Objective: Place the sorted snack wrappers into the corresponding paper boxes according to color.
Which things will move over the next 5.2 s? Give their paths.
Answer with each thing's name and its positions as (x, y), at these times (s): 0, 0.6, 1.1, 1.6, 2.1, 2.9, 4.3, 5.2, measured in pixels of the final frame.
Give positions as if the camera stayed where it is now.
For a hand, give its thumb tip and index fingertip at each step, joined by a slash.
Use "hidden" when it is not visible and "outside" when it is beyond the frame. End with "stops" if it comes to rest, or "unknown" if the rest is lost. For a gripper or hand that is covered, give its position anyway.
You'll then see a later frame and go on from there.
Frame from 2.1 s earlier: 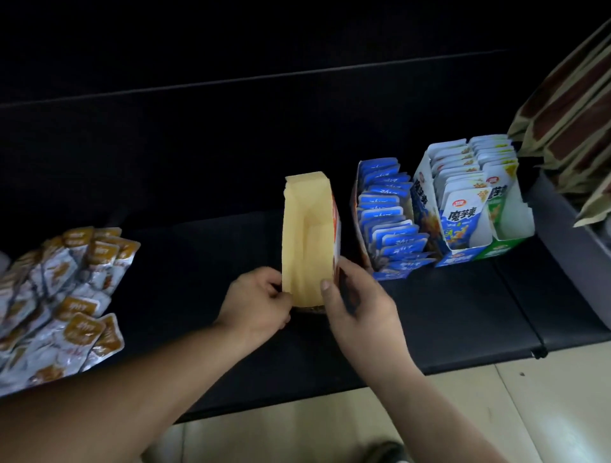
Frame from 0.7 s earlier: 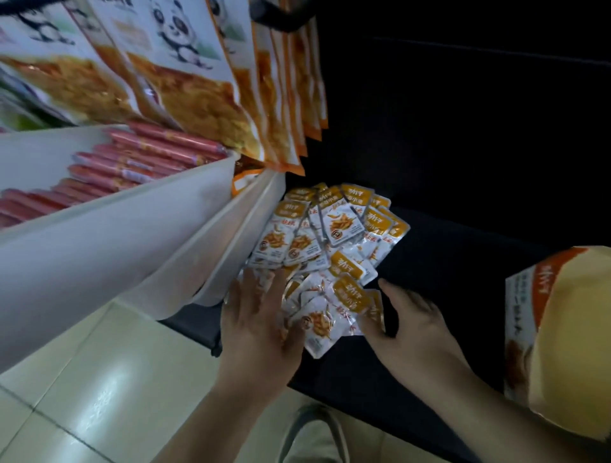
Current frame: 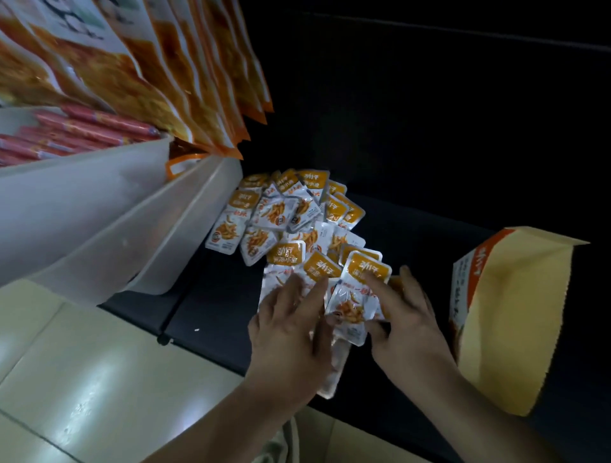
orange cardboard display box: (514, 315) (514, 315) (514, 315) (514, 315) (514, 315) (514, 315) (508, 323) (515, 338)
stack of orange-white snack packets: (339, 294) (334, 287) (366, 280) (338, 274) (381, 285) (369, 298) (556, 265) (525, 286)
left hand: (330, 318)/(327, 273) (307, 303)/(313, 285) (359, 283)/(372, 238) (327, 278)/(333, 234) (362, 316)/(377, 253) (341, 291)/(330, 271) (462, 326)/(496, 311) (485, 329)/(496, 300)
right hand: (373, 322)/(365, 272) (350, 294)/(371, 266) (374, 299)/(377, 247) (358, 268)/(360, 262) (376, 293)/(394, 227) (401, 280)/(418, 222) (545, 289)/(569, 230) (525, 290)/(547, 263)

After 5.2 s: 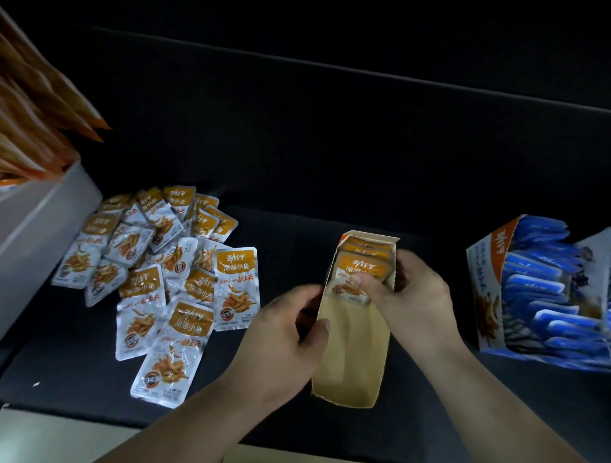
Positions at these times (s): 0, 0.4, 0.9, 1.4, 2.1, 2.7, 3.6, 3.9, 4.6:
stack of orange-white snack packets: (181, 317) (181, 317) (181, 317) (172, 308) (181, 329) (206, 331) (228, 327) (218, 313) (208, 309)
left hand: (325, 318)/(333, 289) (321, 304)/(334, 276) (316, 305)/(315, 273) (177, 351)/(178, 317) (183, 345)/(164, 305) (206, 355)/(207, 322) (243, 326)/(237, 311) (225, 327)/(227, 297) (208, 330)/(214, 298)
right hand: (355, 276)/(373, 250) (365, 272)/(376, 246) (359, 286)/(398, 232) (206, 302)/(216, 267) (196, 346)/(204, 294) (217, 332)/(215, 290) (247, 338)/(225, 284) (232, 316)/(254, 262) (240, 301)/(241, 289)

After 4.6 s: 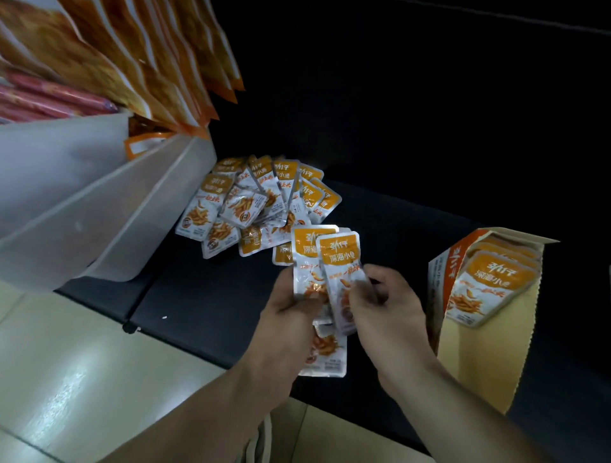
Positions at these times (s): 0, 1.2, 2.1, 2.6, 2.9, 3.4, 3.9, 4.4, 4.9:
orange cardboard display box: (489, 313) (489, 313) (489, 313) (489, 313) (491, 326) (473, 320) (473, 319) (475, 312) (474, 310)
stack of orange-white snack packets: (327, 282) (370, 284) (442, 293) (559, 315) (535, 321) (493, 309) (471, 302) (473, 290) (468, 295)
left hand: (320, 301)/(327, 271) (286, 298)/(295, 252) (427, 321)/(413, 227) (501, 341)/(568, 278) (491, 359)/(478, 298) (440, 346)/(448, 292) (444, 341)/(458, 294) (455, 335)/(446, 280) (461, 330)/(459, 282)
right hand: (353, 279)/(356, 268) (373, 272)/(393, 243) (422, 265)/(471, 202) (561, 322)/outside (521, 334)/(588, 273) (488, 326)/(543, 277) (473, 324)/(508, 310) (476, 315)/(520, 305) (464, 329)/(513, 315)

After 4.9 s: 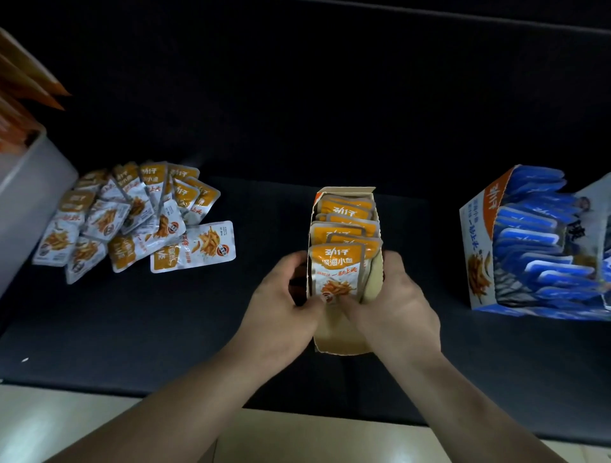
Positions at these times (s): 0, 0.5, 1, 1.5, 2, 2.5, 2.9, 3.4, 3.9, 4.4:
stack of orange-white snack packets: (341, 260) (348, 248) (350, 249) (345, 252) (351, 253) stops
stack of orange-white snack packets: (100, 224) (100, 224) (100, 224) (100, 224) (100, 224) (105, 220) (133, 265) (156, 292) (165, 299) (152, 271)
pile of orange-white snack packets: (136, 215) (136, 215) (136, 215) (136, 215) (136, 215) (150, 213) (172, 244) (195, 256) (187, 248) (187, 248)
left hand: (326, 293)/(319, 250) (317, 299)/(316, 248) (330, 258)/(320, 220) (319, 267)/(306, 238) (166, 258)/(169, 237) (159, 223)/(136, 176) (180, 266)/(160, 215) (120, 305)/(111, 276) (134, 307)/(113, 289) (95, 284)/(102, 281)
right hand: (336, 291)/(371, 268) (343, 258)/(377, 246) (340, 277)/(387, 225) (357, 269)/(390, 226) (189, 257)/(188, 235) (165, 242)/(169, 188) (184, 275)/(174, 230) (213, 301)/(234, 251) (178, 307)/(184, 283) (188, 244)/(186, 246)

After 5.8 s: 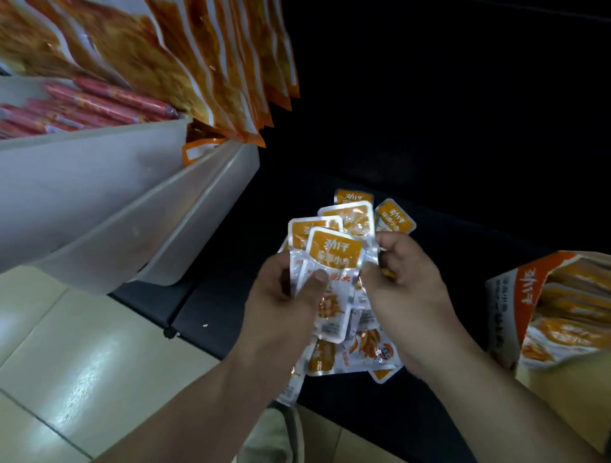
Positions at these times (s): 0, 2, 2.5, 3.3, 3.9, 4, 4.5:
orange cardboard display box: (556, 339) (556, 339) (553, 341) (547, 344) (519, 335) (522, 336) (536, 342)
stack of orange-white snack packets: (331, 272) hidden outside outside (602, 359) (593, 356) (600, 379)

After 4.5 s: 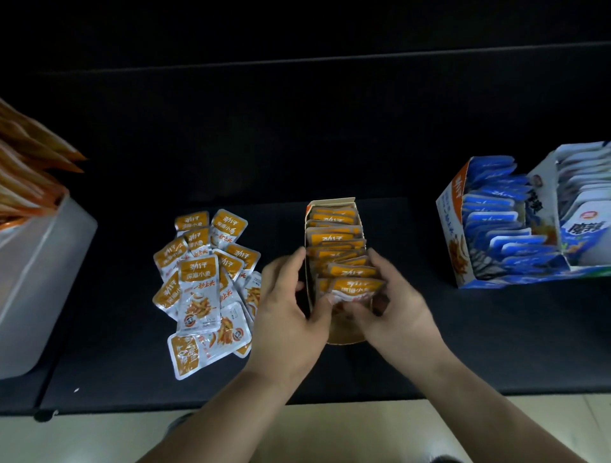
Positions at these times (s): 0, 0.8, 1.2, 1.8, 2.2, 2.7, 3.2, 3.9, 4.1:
orange cardboard display box: (337, 272) (337, 271) (338, 271) (342, 257) stops
pile of orange-white snack packets: (207, 288) (207, 288) (207, 288) (207, 288) (207, 288) (210, 277) (203, 280) (187, 281) (187, 281)
orange-white snack packet: (199, 293) (199, 293) (199, 293) (199, 293) (199, 293) (193, 297) (163, 311) (180, 343) (197, 342)
left hand: (331, 295)/(301, 243) (328, 293)/(299, 248) (334, 305)/(317, 266) (327, 292)/(317, 267) (272, 308)/(272, 285) (209, 330)/(200, 306) (169, 322)/(156, 302) (175, 360)/(166, 354) (188, 360)/(182, 352)
right hand: (347, 306)/(369, 248) (351, 315)/(374, 252) (345, 315)/(364, 264) (355, 300)/(363, 275) (308, 303)/(314, 299) (234, 346)/(247, 297) (232, 337)/(250, 314) (228, 304)/(233, 306) (232, 304)/(231, 299)

